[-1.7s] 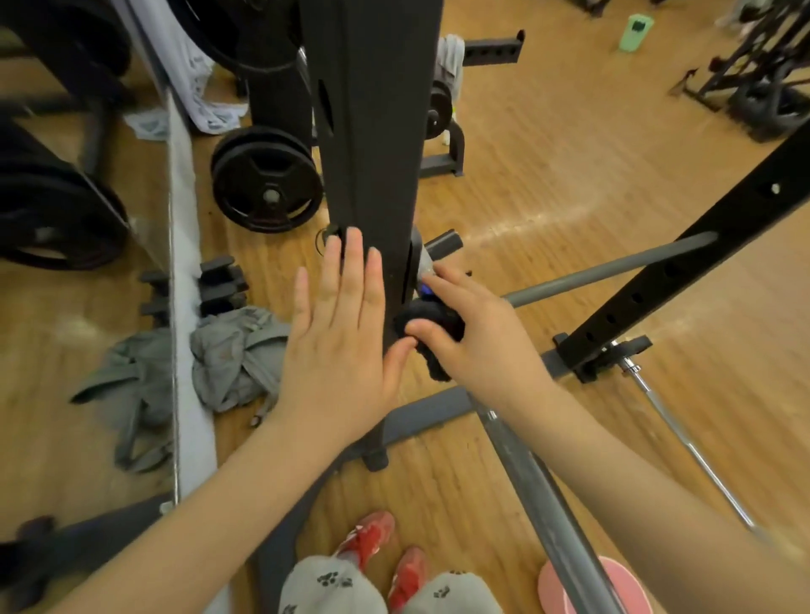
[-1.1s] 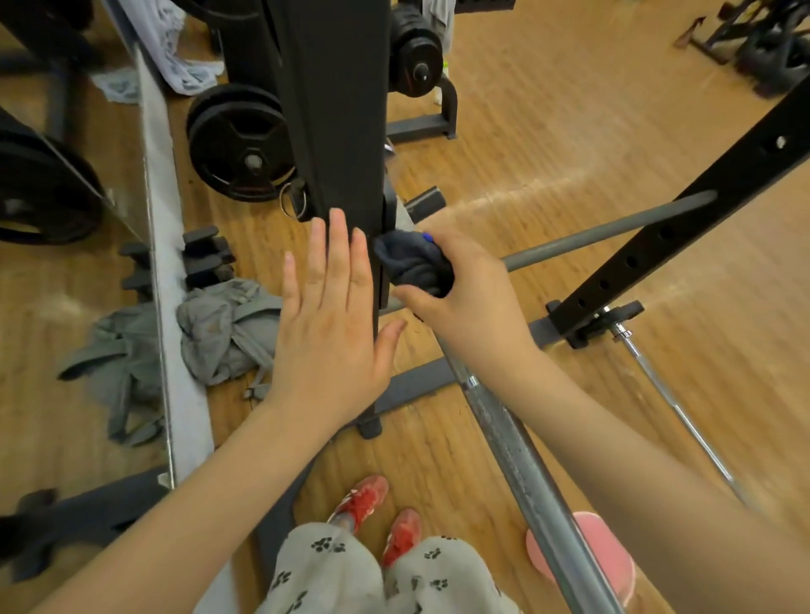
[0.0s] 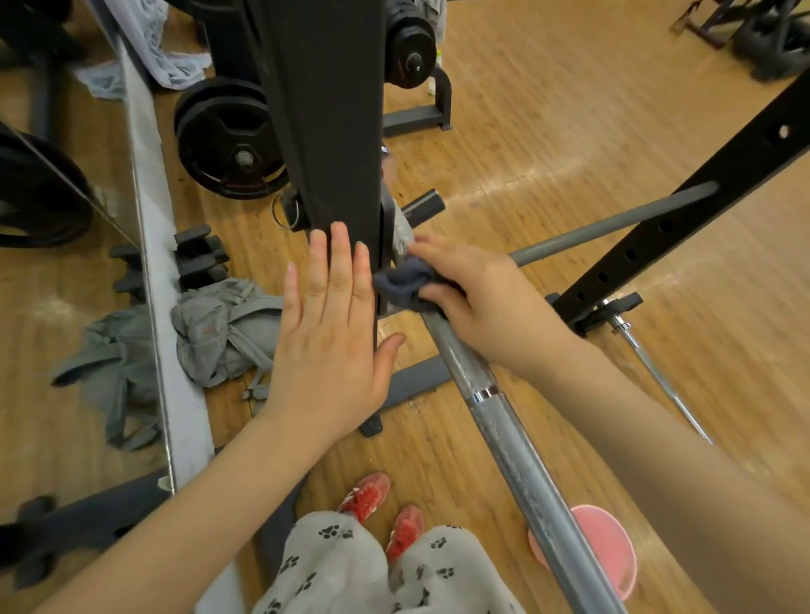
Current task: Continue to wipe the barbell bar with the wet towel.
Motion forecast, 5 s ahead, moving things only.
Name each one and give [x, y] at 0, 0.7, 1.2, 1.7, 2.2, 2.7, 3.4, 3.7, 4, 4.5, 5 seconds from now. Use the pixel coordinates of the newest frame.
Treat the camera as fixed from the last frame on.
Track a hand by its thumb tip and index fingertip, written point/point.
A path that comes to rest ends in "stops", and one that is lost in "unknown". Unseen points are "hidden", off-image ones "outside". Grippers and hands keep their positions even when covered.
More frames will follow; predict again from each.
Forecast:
dark grey and blue towel: [408, 284] [431, 326] [437, 227] [421, 256] [467, 377] [488, 423] [593, 604] outside [538, 527] outside outside
left hand: [395, 321]/[349, 235] [413, 324]/[349, 234] [389, 296]/[337, 188] [393, 269]/[334, 151] [472, 354]/[470, 271] [451, 348]/[461, 278] [485, 503]/[538, 391] [483, 507]/[534, 392] [482, 518]/[534, 394] outside/[611, 586] outside
right hand: [424, 292]/[407, 255] [433, 339]/[421, 283] [451, 243]/[438, 200] [424, 275]/[401, 236] [477, 416]/[473, 348] [499, 453]/[513, 407] outside/[633, 603] outside [540, 557]/[572, 513] outside outside

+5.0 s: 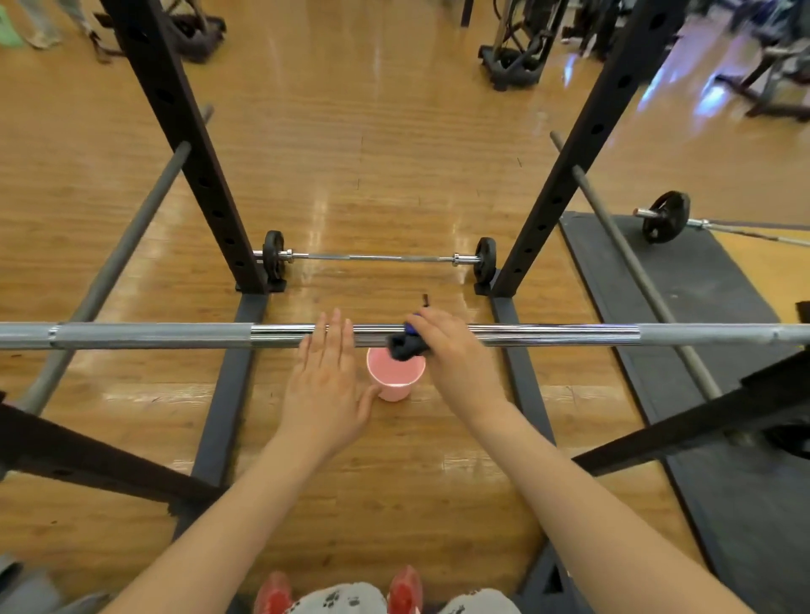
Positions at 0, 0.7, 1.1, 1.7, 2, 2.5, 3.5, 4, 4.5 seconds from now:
dark grey and blue towel: [409, 339] [554, 342] [590, 342] [681, 341] [645, 344] [678, 335] [658, 336] [646, 338] [666, 337]
left hand: [382, 373]/[342, 310] [415, 385]/[374, 330] [508, 373]/[467, 333] [636, 372]/[599, 317] [634, 375]/[601, 316] [638, 376]/[598, 317] [618, 366]/[585, 320] stops
right hand: [425, 355]/[414, 323] [566, 356]/[557, 319] [600, 367]/[590, 325] [689, 362]/[684, 323] [655, 368]/[646, 326] [662, 356]/[663, 312] [650, 353]/[650, 317] [648, 349]/[629, 321] [668, 355]/[657, 320]

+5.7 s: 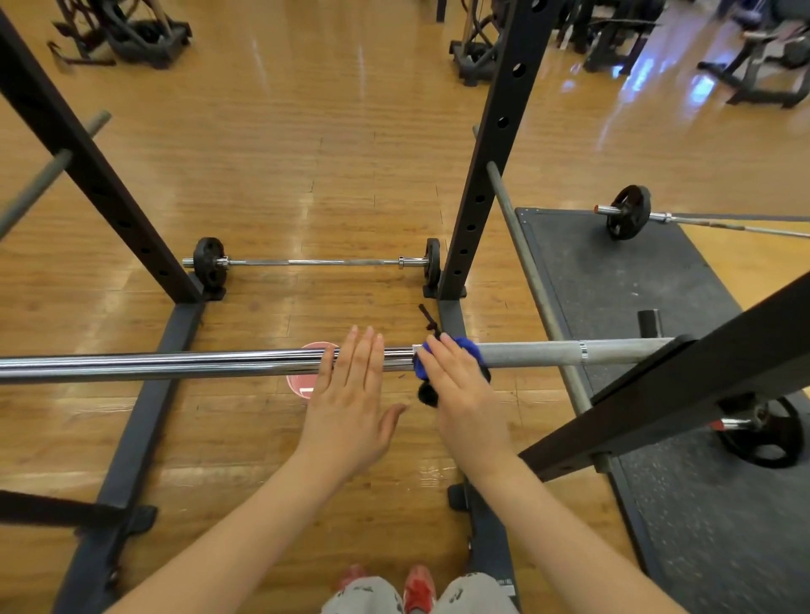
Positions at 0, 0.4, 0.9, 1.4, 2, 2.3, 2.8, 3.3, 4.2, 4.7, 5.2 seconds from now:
dark grey and blue towel: [445, 365] [476, 361] [481, 359] [472, 361] [525, 360] [520, 363] [536, 363] [602, 357] [479, 367] [453, 364] [445, 368]
left hand: [400, 398]/[369, 338] [404, 400]/[368, 341] [408, 400]/[368, 340] [407, 401]/[369, 341] [405, 401]/[371, 339] [407, 399]/[372, 340] [413, 387]/[370, 340] [409, 389]/[371, 334] [407, 399]/[375, 335] stops
right hand: [438, 395]/[425, 350] [468, 392]/[462, 347] [470, 392]/[461, 344] [466, 395]/[456, 348] [520, 393]/[513, 347] [512, 391]/[507, 346] [533, 389]/[523, 348] [593, 388]/[592, 342] [475, 399]/[467, 349] [439, 392]/[432, 346] [436, 399]/[423, 355]

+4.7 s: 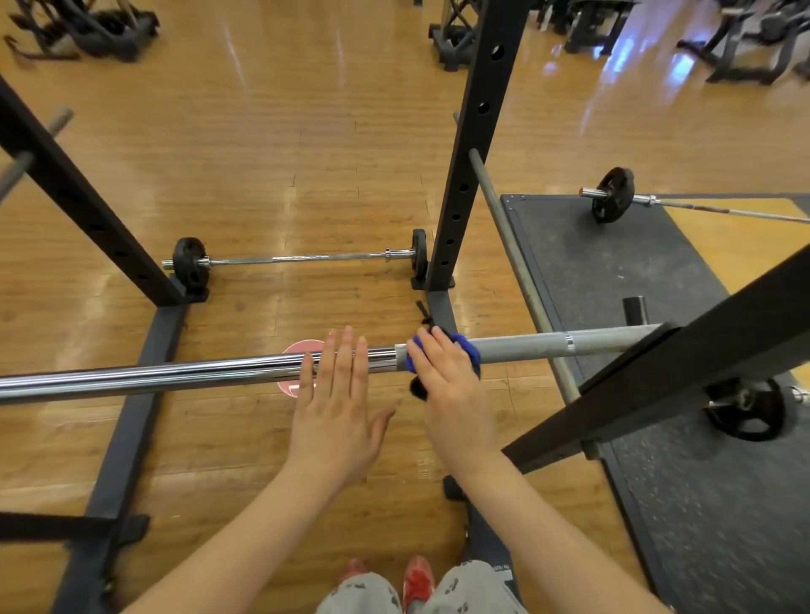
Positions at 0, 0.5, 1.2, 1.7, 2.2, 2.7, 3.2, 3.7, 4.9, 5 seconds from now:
dark grey and blue towel: [438, 361] [430, 366] [470, 360] [460, 362] [459, 365] [471, 361] [540, 354] [590, 345] [538, 348] [537, 348]
left hand: [390, 401]/[355, 331] [390, 402]/[355, 338] [386, 422]/[353, 349] [385, 418]/[356, 355] [385, 411]/[357, 355] [401, 407]/[372, 352] [412, 404]/[390, 343] [402, 417]/[392, 342] [389, 350]/[376, 362] [389, 349]/[359, 366]
right hand: [425, 390]/[415, 344] [422, 398]/[406, 353] [469, 393]/[448, 345] [453, 405]/[441, 350] [450, 400]/[440, 351] [459, 394]/[451, 348] [536, 388]/[530, 339] [588, 371]/[580, 322] [521, 377]/[522, 334] [521, 377]/[523, 334]

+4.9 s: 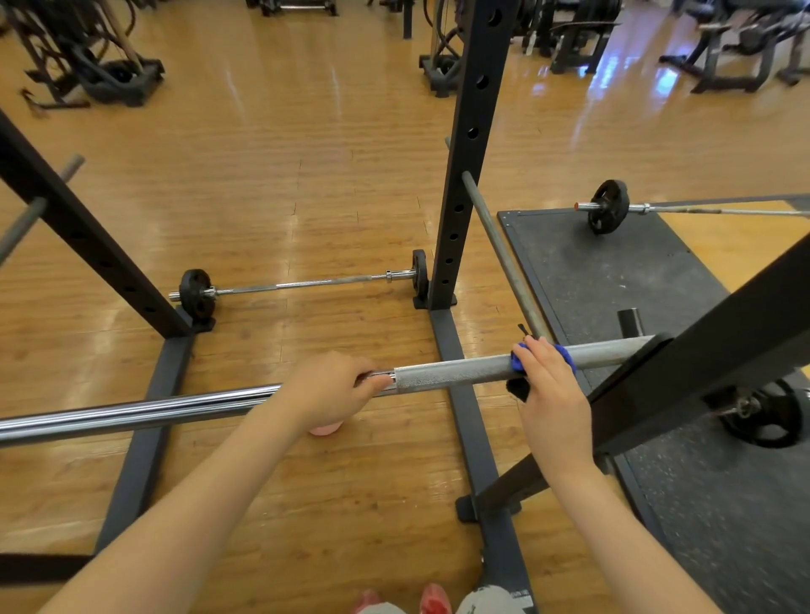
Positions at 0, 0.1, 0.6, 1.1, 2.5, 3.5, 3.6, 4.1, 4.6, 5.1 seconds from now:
dark grey and blue towel: [535, 365] [535, 365] [530, 363] [491, 373] [600, 356] [477, 377] [419, 382] [432, 381] [426, 384] [457, 382]
left hand: [389, 373]/[377, 385] [389, 372]/[360, 390] [393, 372]/[367, 397] [381, 395]/[354, 375] [386, 396]/[354, 374] [388, 402]/[351, 371] [390, 401]/[352, 371] [390, 425]/[350, 373] [391, 441]/[350, 375] [392, 432]/[354, 373]
right hand: [521, 394]/[519, 351] [521, 394]/[520, 351] [520, 388]/[512, 347] [481, 409]/[472, 357] [599, 382]/[595, 341] [466, 400]/[458, 361] [410, 411]/[396, 373] [425, 419]/[406, 370] [422, 415]/[398, 373] [456, 403]/[439, 366]

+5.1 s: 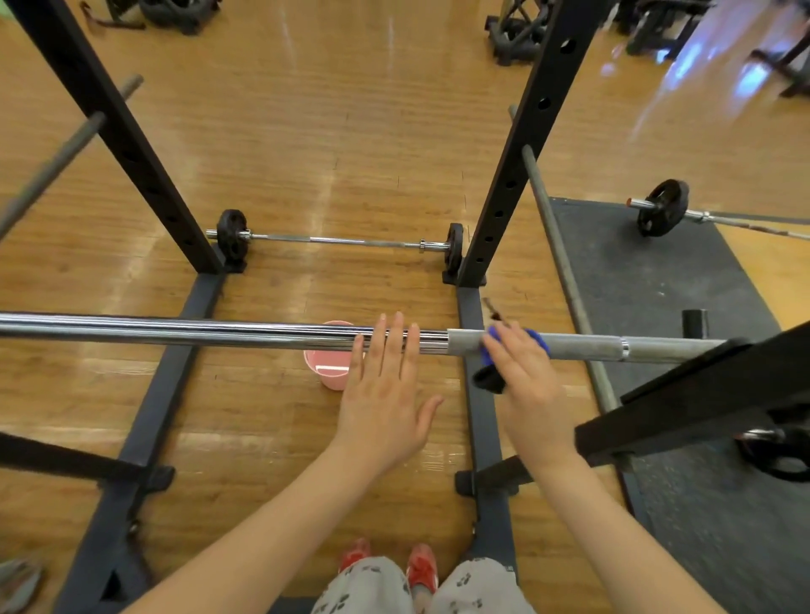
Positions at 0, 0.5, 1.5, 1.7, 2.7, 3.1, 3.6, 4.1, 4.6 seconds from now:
dark grey and blue towel: [509, 353] [553, 353] [473, 348] [529, 352] [619, 361] [597, 356] [642, 355] [512, 356] [497, 350]
left hand: [436, 391]/[405, 328] [452, 352]/[428, 307] [440, 343]/[416, 332] [435, 379]/[409, 323] [440, 361]/[407, 324] [443, 362]/[406, 324] [442, 364]/[407, 324] [440, 389]/[408, 325] [434, 393]/[407, 327]
right hand: [504, 374]/[492, 334] [543, 378]/[543, 335] [459, 376]/[445, 336] [517, 369]/[509, 331] [594, 401]/[602, 349] [585, 389]/[584, 340] [631, 380]/[631, 336] [503, 391]/[496, 342] [488, 371]/[474, 333]

